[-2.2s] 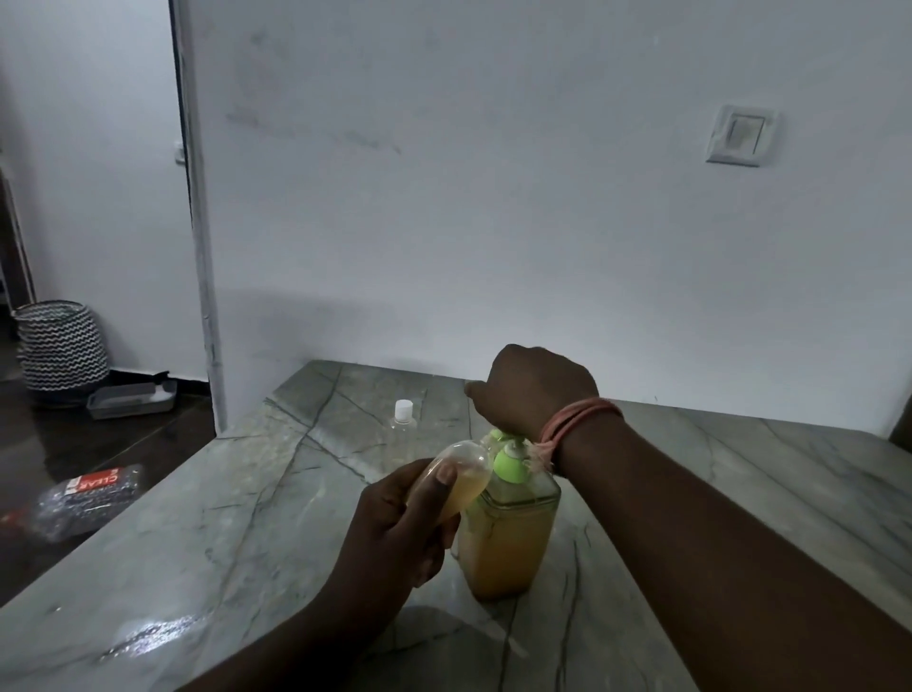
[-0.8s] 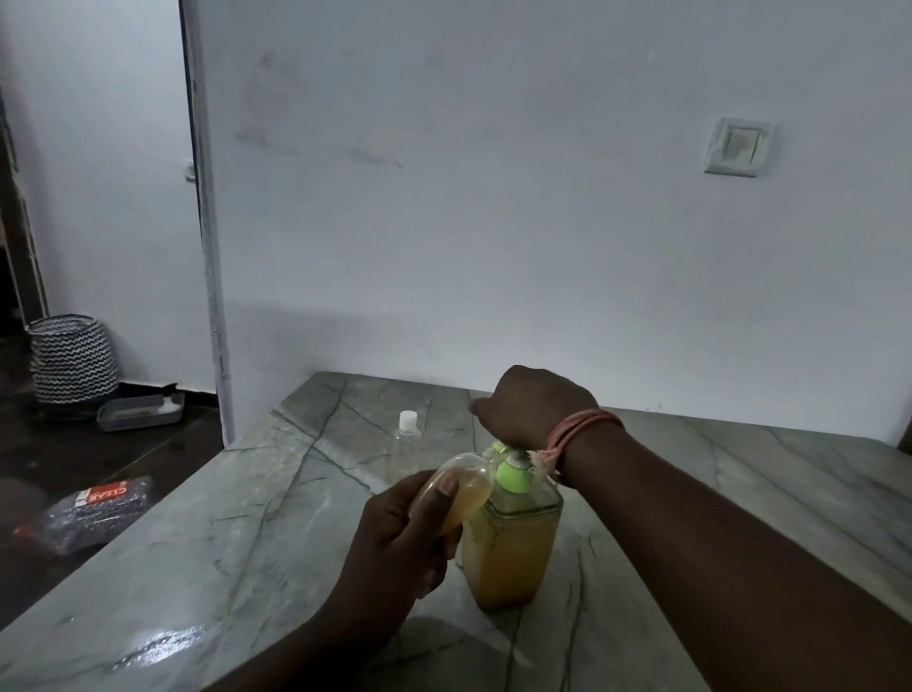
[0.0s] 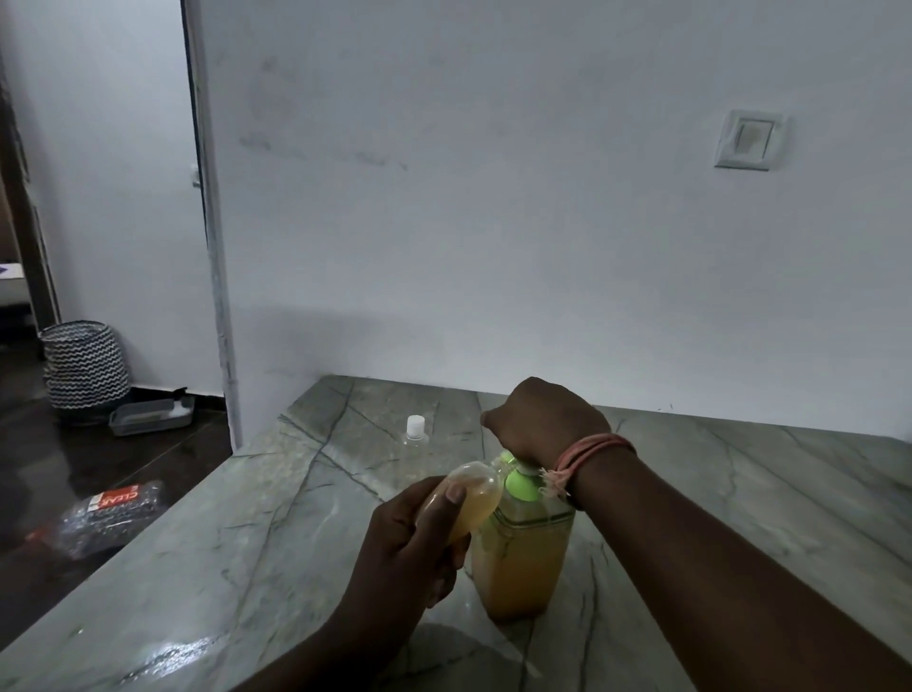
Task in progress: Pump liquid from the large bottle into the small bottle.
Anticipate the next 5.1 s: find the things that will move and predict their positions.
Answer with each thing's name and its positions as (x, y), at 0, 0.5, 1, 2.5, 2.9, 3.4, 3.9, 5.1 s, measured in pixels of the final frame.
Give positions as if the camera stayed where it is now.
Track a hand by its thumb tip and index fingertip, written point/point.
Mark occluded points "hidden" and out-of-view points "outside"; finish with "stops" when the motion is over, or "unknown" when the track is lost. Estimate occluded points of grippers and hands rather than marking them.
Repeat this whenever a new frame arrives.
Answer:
left hand: (454, 491)/(481, 486) (455, 489)/(482, 488) (456, 494)/(482, 489) (466, 492)/(483, 493) (469, 503)/(481, 497) (474, 510)/(479, 480) stops
right hand: (492, 413)/(512, 430) (491, 412)/(511, 430) (491, 409)/(514, 427) (492, 402)/(516, 431) (495, 401)/(519, 429) (490, 410)/(515, 428) (489, 414)/(513, 429) (483, 396)/(508, 407)

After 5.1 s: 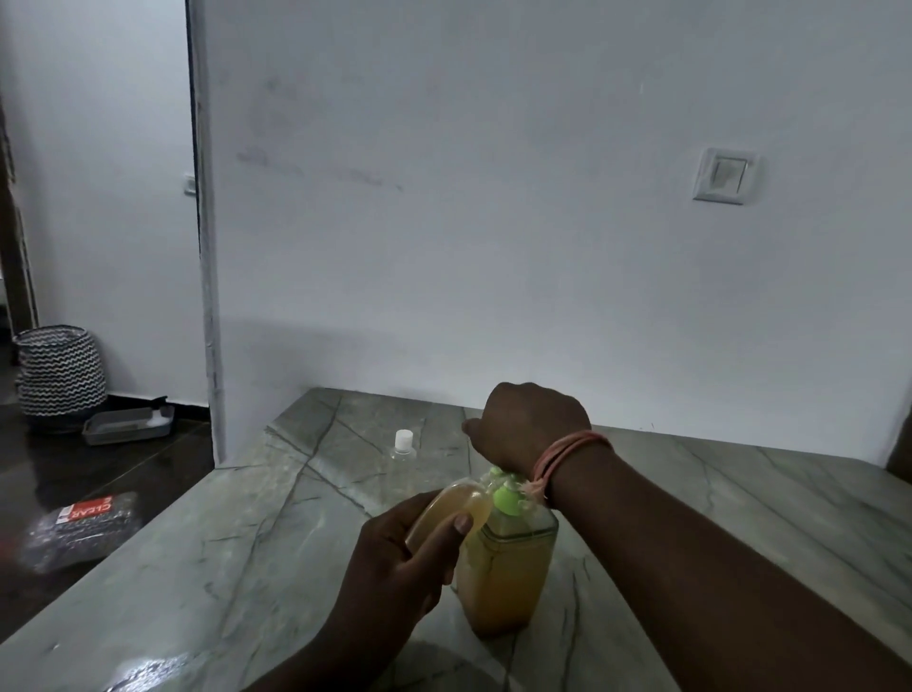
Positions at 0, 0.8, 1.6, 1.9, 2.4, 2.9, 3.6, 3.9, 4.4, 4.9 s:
right hand: (473, 411)/(496, 422) (474, 422)/(499, 444) (475, 415)/(501, 437) (474, 415)/(503, 431) (478, 407)/(498, 423) (477, 407)/(503, 426) (476, 419)/(502, 440) (474, 419)/(499, 433) (472, 418)/(501, 435) (476, 398)/(506, 423)

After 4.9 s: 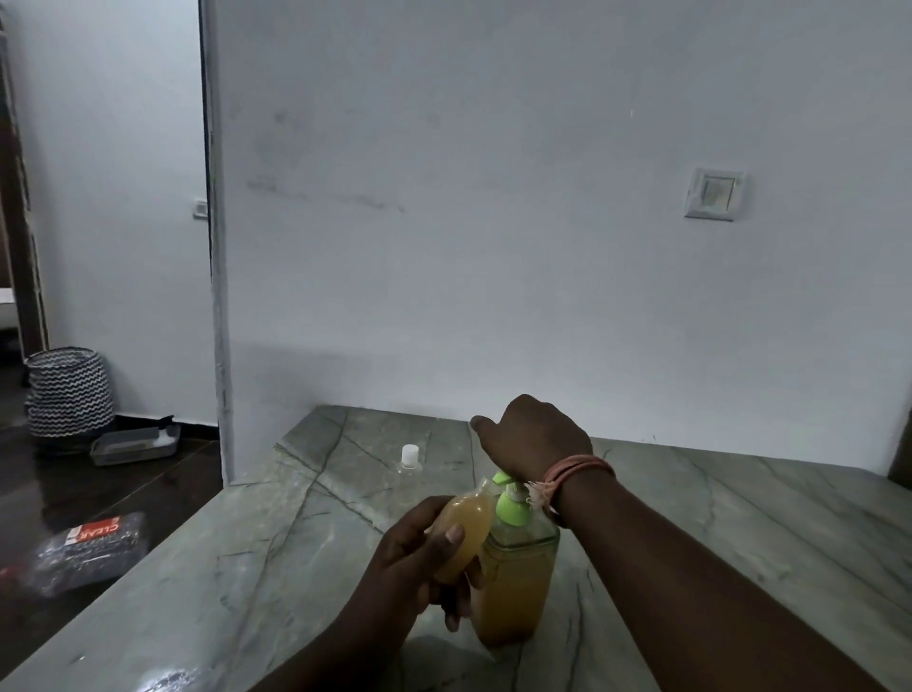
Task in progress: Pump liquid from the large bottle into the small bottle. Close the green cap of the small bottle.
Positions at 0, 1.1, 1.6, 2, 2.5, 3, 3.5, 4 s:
small oval bottle: (462, 531) (351, 471) (371, 475) (393, 486) (405, 489) (411, 493) stops
small green cap: hidden hidden (384, 486) (389, 397) (422, 431) (425, 453) (433, 457) (425, 459)
left hand: (462, 528)/(475, 504) (353, 469)/(358, 456) (370, 478)/(384, 473) (396, 482)/(402, 473) (411, 490)/(413, 471) (417, 495)/(417, 474) stops
right hand: (479, 414)/(507, 438) (379, 566)/(385, 525) (378, 482)/(386, 460) (372, 398)/(367, 390) (430, 431)/(406, 424) (391, 431)/(445, 454) (402, 431)/(427, 446) (410, 436)/(415, 461)

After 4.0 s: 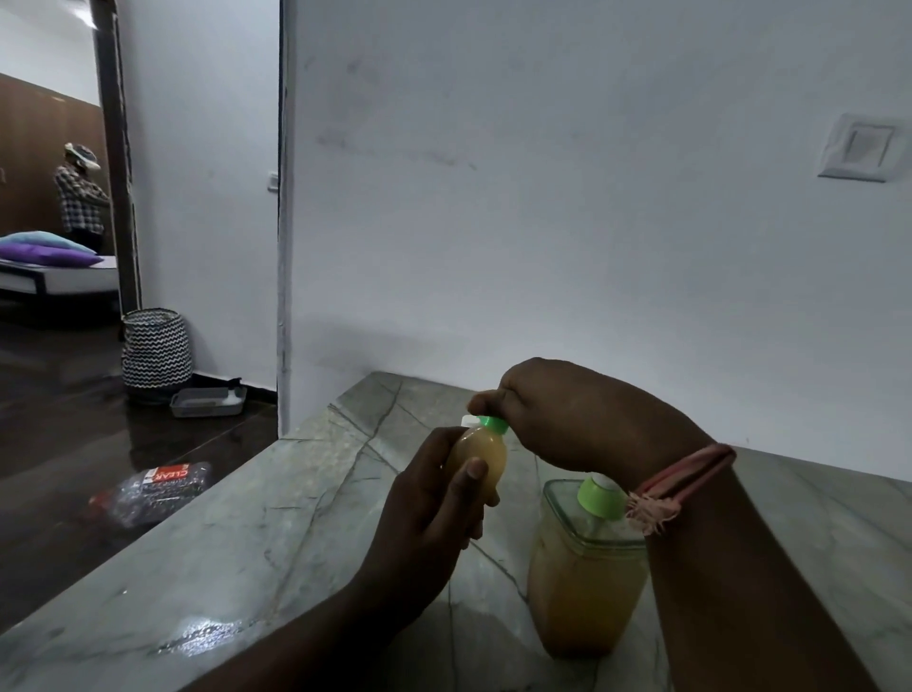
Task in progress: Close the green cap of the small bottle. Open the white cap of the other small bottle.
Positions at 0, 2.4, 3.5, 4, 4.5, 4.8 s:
small oval bottle: (476, 464) hidden (522, 467) stops
small green cap: (493, 424) hidden (525, 431) stops
small clear rectangular bottle: hidden hidden (419, 472) (422, 473) (425, 474) (400, 450)
small white cap: (470, 421) hidden (444, 448) (450, 450) (456, 453) (452, 495)
left hand: (485, 466)/(488, 445) (419, 474)/(423, 432) (394, 454)/(412, 481) unknown
right hand: (477, 394)/(481, 425) (447, 417)/(449, 413) (437, 451)/(441, 426) unknown

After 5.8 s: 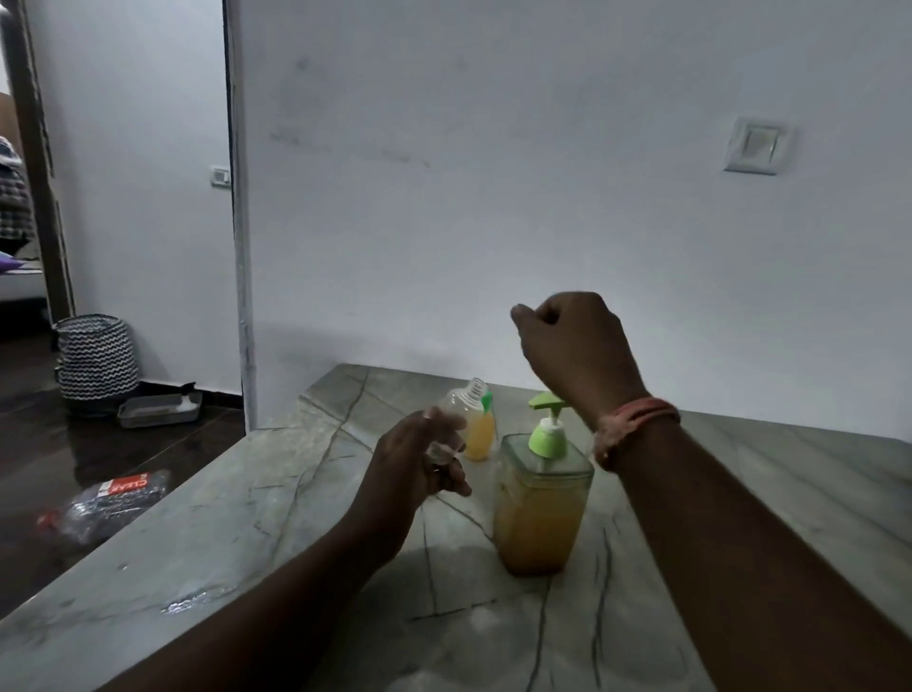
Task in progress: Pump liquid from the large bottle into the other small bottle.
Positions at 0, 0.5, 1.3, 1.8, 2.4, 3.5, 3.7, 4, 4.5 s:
small clear rectangular bottle: (457, 419) (488, 445) stops
left hand: (440, 412)/(466, 426) (482, 433)/(490, 450) (482, 444)/(518, 442) (474, 428)/(505, 438) (480, 436)/(506, 445) (484, 436)/(514, 438) stops
right hand: (519, 307)/(531, 342) (523, 360)/(531, 404) (529, 386)/(529, 406) (528, 379)/(532, 404) (520, 372)/(518, 390) (515, 368)/(523, 400) (536, 385)/(528, 387) (512, 372)/(520, 391) (520, 379)/(522, 394)

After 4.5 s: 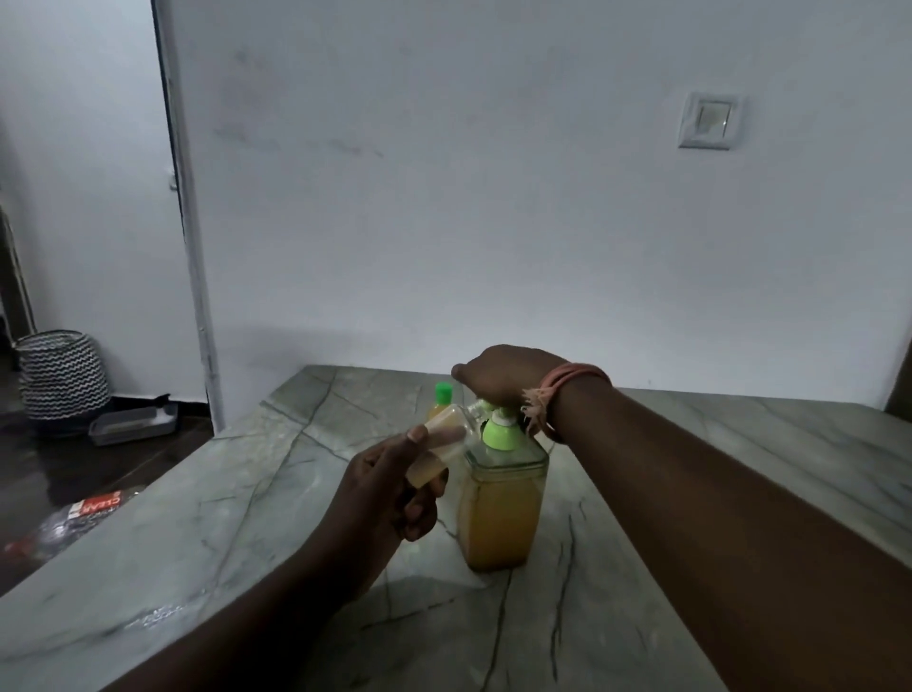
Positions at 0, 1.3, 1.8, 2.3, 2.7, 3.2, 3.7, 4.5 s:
left hand: (422, 433)/(460, 435) (412, 429)/(461, 442) (417, 430)/(459, 445) (415, 428)/(459, 442) (410, 432)/(452, 443) (398, 423)/(458, 442) (412, 433)/(458, 452) (414, 447)/(461, 448)
right hand: (470, 371)/(475, 386) (463, 360)/(472, 386) (464, 348)/(478, 389) (480, 361)/(477, 365) (479, 376)/(481, 397) (479, 373)/(480, 393) (464, 372)/(470, 396) (476, 379)/(479, 402)

